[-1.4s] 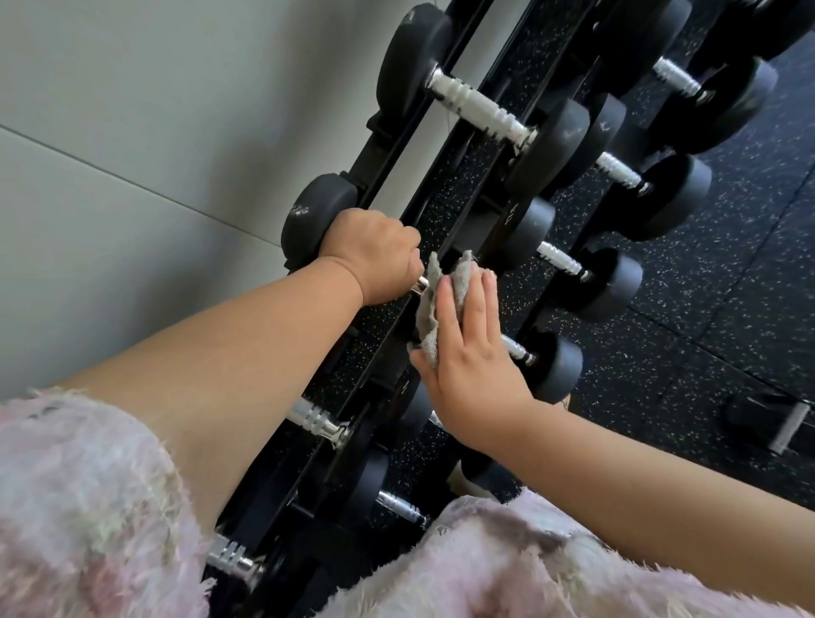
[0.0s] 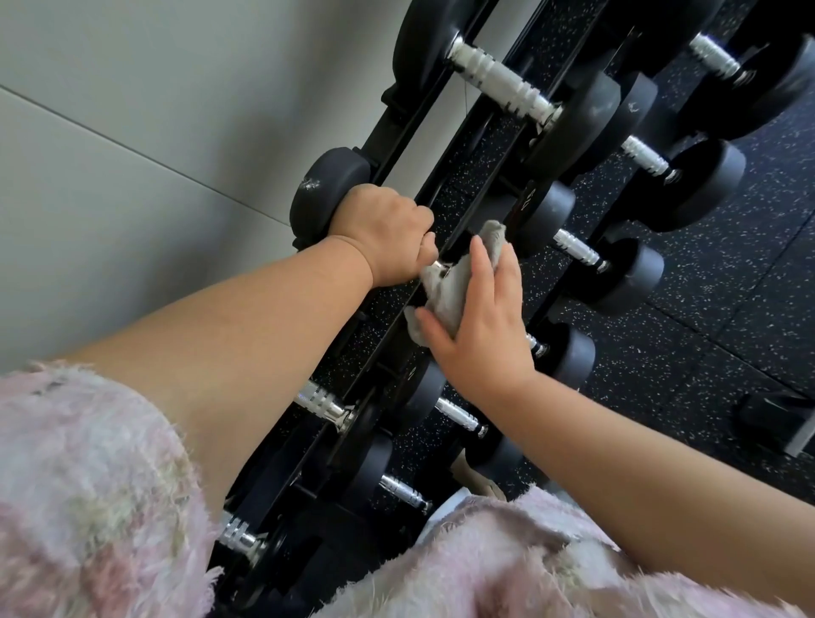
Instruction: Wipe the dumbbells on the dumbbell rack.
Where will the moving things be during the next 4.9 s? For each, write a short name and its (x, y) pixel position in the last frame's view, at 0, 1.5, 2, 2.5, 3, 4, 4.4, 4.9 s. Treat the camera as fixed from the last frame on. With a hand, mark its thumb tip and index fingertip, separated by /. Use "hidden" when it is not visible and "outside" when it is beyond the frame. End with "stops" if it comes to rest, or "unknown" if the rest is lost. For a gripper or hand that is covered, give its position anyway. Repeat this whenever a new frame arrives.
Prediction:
gray cleaning cloth: (455, 288) (451, 294) (451, 302) (471, 301) (460, 279) (378, 228) (362, 237) (354, 215)
left hand: (430, 228)/(408, 231) (429, 228)/(409, 234) (428, 231)/(410, 236) (429, 229)/(409, 234) (432, 232)/(415, 230) (341, 323)/(335, 313) (395, 262)/(388, 268) (446, 225)/(409, 259)
right hand: (419, 309)/(475, 248) (462, 249)/(466, 259) (445, 278)/(459, 275) (491, 260)/(484, 282) (461, 236)/(465, 245) (336, 205)/(316, 139) (327, 223)/(286, 178) (287, 171)/(327, 179)

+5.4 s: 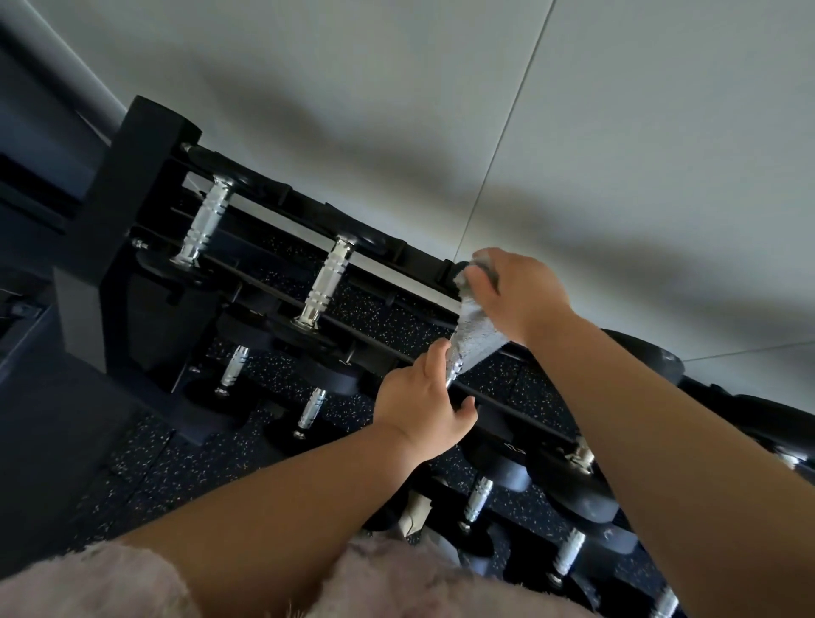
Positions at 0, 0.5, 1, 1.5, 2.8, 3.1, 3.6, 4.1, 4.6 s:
gray cleaning cloth: (475, 321) (470, 330) (482, 314) (475, 289) (480, 302) (501, 303) (475, 287) (509, 305) (571, 396)
left hand: (471, 392)/(441, 336) (473, 393)/(443, 335) (473, 393)/(449, 339) (471, 395)/(446, 350) (469, 394)/(446, 356) (470, 395)/(448, 358) (470, 395)/(449, 361) (469, 395)/(449, 364) (468, 394)/(452, 367)
right hand: (469, 265)/(476, 278) (431, 260)/(453, 263) (473, 258)/(465, 236) (470, 272)/(489, 284) (465, 263)/(478, 282) (497, 286)/(522, 317) (466, 286)/(479, 282) (527, 316)/(537, 310) (584, 402)/(593, 386)

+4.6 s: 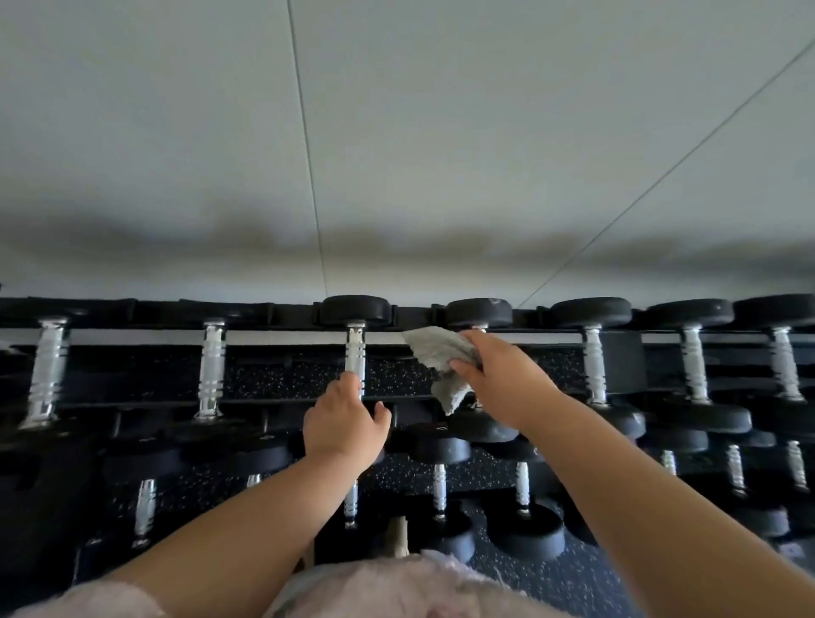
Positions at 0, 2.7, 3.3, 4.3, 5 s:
gray cleaning cloth: (443, 359) (462, 323) (456, 327) (445, 319) (463, 305)
left hand: (379, 399)/(357, 385) (488, 348)/(478, 350) (484, 342)/(471, 353) (483, 347)/(473, 350) (484, 345)/(481, 350)
right hand: (451, 358)/(454, 345) (447, 291)/(432, 294) (441, 296)/(469, 310) (440, 312)/(464, 312) (454, 308)/(459, 317)

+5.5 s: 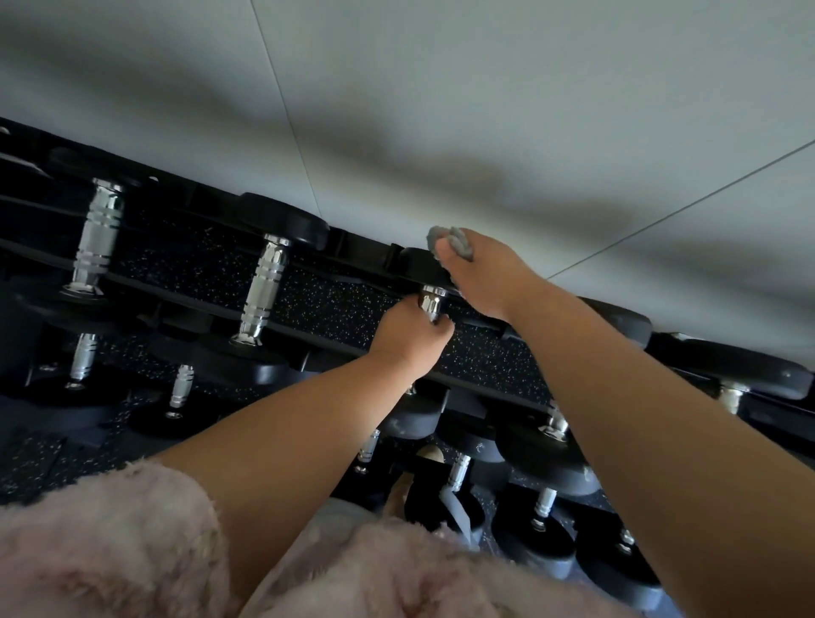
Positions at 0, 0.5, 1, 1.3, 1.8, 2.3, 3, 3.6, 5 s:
gray cleaning cloth: (450, 242) (486, 285) (465, 360) (439, 329) (436, 388) (419, 410) (412, 407) (384, 412) (386, 436)
left hand: (439, 318)/(431, 326) (459, 318)/(425, 341) (405, 331)/(402, 318) (392, 314)/(449, 308) (379, 308)/(436, 267) (409, 379)/(450, 339) (411, 372)/(440, 337) (410, 380)/(440, 336) (411, 382)/(439, 334)
right hand: (442, 237)/(447, 270) (476, 256)/(468, 283) (465, 346)/(455, 365) (430, 317)/(435, 312) (422, 395)/(428, 398) (384, 394)/(447, 398) (364, 397)/(434, 406) (383, 404)/(380, 418) (420, 438)/(409, 439)

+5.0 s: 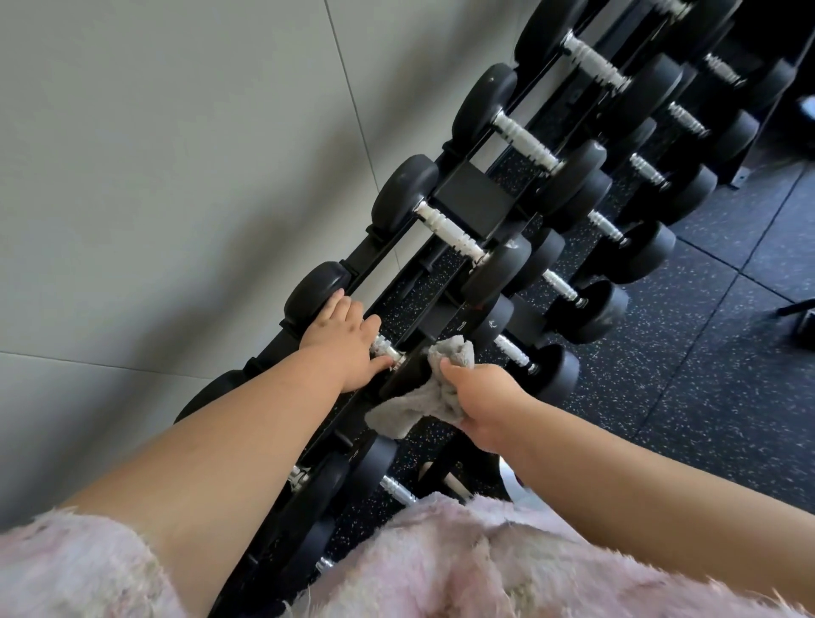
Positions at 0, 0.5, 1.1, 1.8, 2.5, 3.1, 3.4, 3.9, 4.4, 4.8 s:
gray cleaning cloth: (425, 390) (527, 267) (516, 257) (517, 236) (513, 255) (497, 263) (498, 270) (506, 253) (516, 243) (528, 234)
left hand: (393, 353)/(368, 316) (404, 342)/(376, 310) (487, 226)/(470, 221) (486, 236)/(492, 211) (490, 233)/(489, 213) (489, 233)/(489, 213) (488, 234)/(487, 214) (489, 232)/(487, 213) (482, 233)/(478, 213) (481, 232)/(479, 202)
right hand: (436, 362)/(438, 374) (518, 264)/(530, 276) (515, 228)/(502, 248) (506, 228)/(513, 230) (496, 238)/(513, 247) (503, 237)/(538, 252) (476, 260)/(496, 267) (493, 233)/(506, 246) (520, 226)/(504, 243) (521, 225)/(517, 240)

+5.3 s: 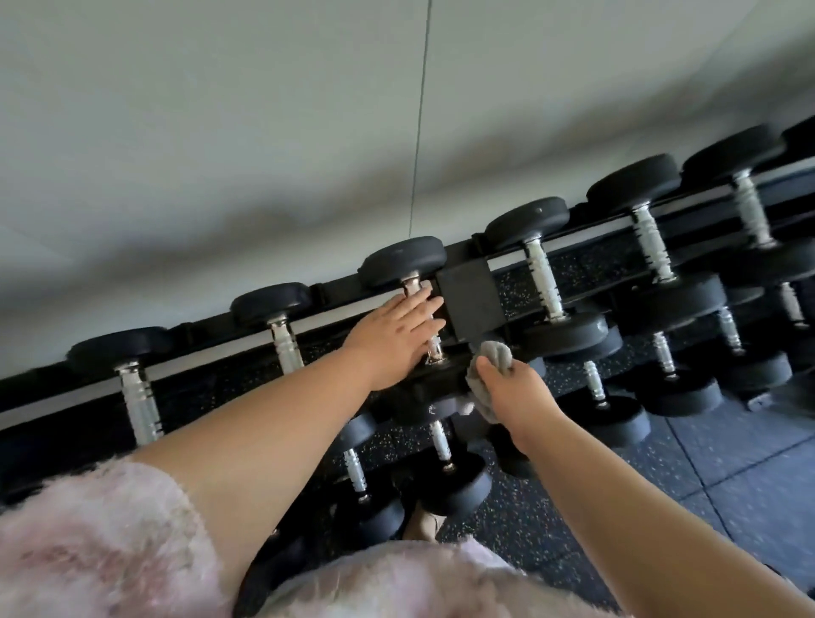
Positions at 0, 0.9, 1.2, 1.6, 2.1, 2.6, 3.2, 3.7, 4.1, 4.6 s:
gray cleaning cloth: (488, 375) (398, 251) (390, 251) (419, 260) (379, 274) (373, 278) (395, 268) (431, 244) (421, 250) (414, 239)
left hand: (430, 341)/(440, 312) (448, 333)/(431, 351) (445, 337)/(427, 348) (441, 332)/(428, 340) stops
right hand: (477, 358)/(477, 373) (393, 268)/(397, 252) (380, 247)/(393, 260) (415, 262)/(408, 240) (363, 257)/(359, 247) (346, 273)/(346, 259) (350, 266)/(379, 261) (410, 256)/(426, 253) (405, 242)/(410, 253) (408, 242)/(407, 241)

